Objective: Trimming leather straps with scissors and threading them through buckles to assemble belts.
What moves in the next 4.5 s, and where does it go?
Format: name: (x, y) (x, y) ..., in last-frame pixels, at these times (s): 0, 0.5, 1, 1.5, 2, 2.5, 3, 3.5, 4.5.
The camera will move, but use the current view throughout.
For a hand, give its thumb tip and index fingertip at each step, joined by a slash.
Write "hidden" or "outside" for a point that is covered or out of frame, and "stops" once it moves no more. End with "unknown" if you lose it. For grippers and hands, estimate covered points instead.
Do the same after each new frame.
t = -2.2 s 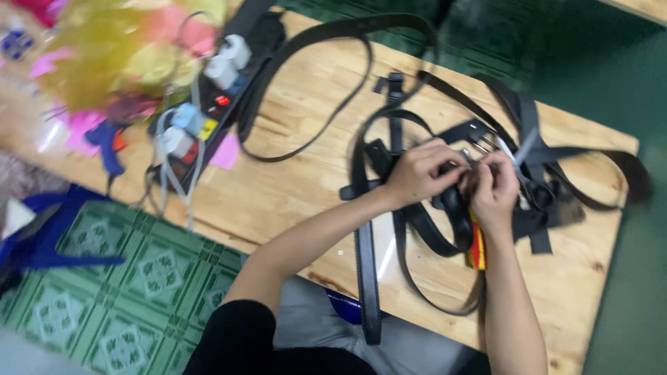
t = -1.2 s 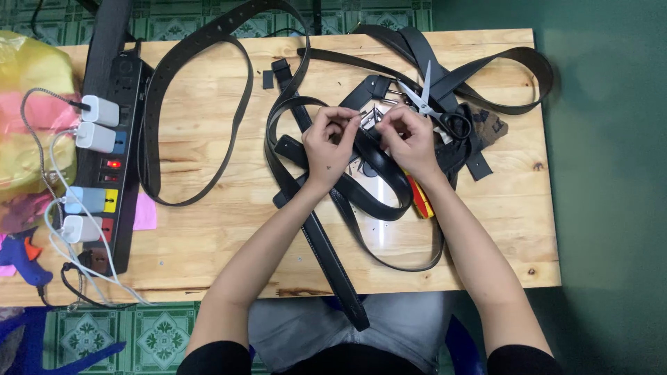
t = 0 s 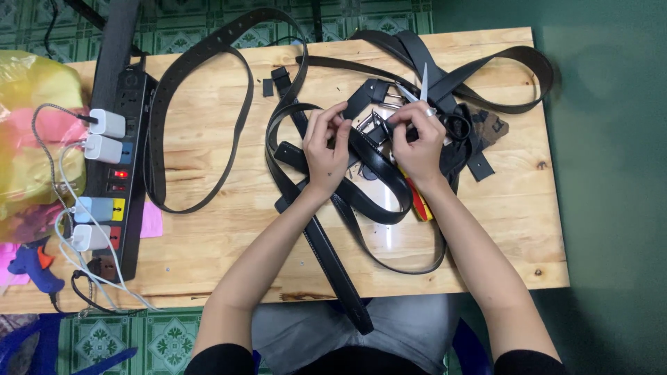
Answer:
small black leather piece: (347, 115) (375, 125) (371, 126) (371, 128) (372, 126) (368, 131) (366, 136) (361, 132) (358, 134)
left hand: (341, 118)/(345, 103) (370, 130)/(368, 115) (366, 127)/(373, 119) (364, 129)/(371, 124) (370, 131)/(371, 117) (366, 133)/(369, 124) (364, 145)/(362, 125) (355, 135)/(353, 127) (344, 133)/(345, 136)
right hand: (403, 116)/(391, 124) (384, 124)/(380, 122) (374, 131)/(372, 128) (373, 132)/(372, 132) (374, 128)/(374, 126) (368, 134)/(368, 130) (372, 129)/(375, 135) (368, 131)/(366, 130) (367, 132)/(367, 131)

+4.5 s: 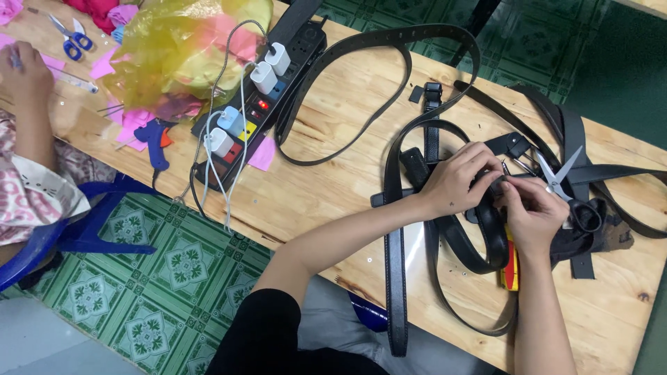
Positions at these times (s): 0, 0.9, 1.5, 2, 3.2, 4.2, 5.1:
small black leather piece: (501, 178) (509, 177) (513, 179) (520, 181) (523, 177) (528, 184) (519, 174)
left hand: (498, 172)/(495, 174) (504, 182)/(513, 172) (510, 180)/(516, 176) (520, 182)/(527, 176) (520, 172)/(525, 173) (525, 183)/(531, 184) (516, 171)/(519, 172)
right hand: (504, 180)/(505, 180) (514, 176)/(509, 176) (521, 173)/(521, 177) (516, 179)/(516, 176) (521, 180)/(525, 180) (534, 179)/(534, 179) (538, 177)/(540, 177)

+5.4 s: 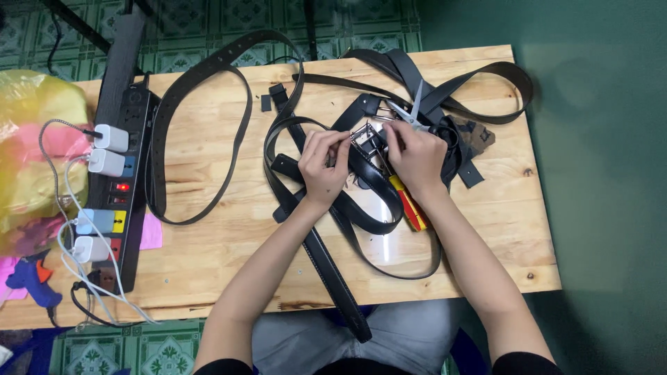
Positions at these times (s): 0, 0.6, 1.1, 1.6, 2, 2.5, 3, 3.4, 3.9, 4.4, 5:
black-handled scissors: (415, 122) (408, 112) (464, 81) (409, 119) (410, 123) (424, 129) (412, 128) (386, 149) (371, 150) stops
small black leather piece: (351, 135) (347, 135) (342, 134) (347, 135) (360, 150) (354, 145) (349, 137) (341, 134) (342, 134) (354, 139) (358, 143)
left hand: (346, 134)/(348, 133) (344, 135)/(346, 134) (337, 135)/(339, 136) (343, 137)/(343, 138) (352, 147)/(354, 149) (348, 144)/(352, 145) (345, 141)/(347, 141) (337, 136)/(339, 136) (337, 133)/(340, 130) (349, 140)/(353, 137) (355, 142)/(359, 138)
right hand: (393, 127)/(392, 128) (399, 145)/(407, 135) (450, 124)/(461, 112) (410, 155)/(395, 137) (397, 157)/(393, 148) (403, 150)/(404, 131) (390, 155)/(397, 133) (378, 157)/(387, 143) (376, 165)/(379, 151) stops

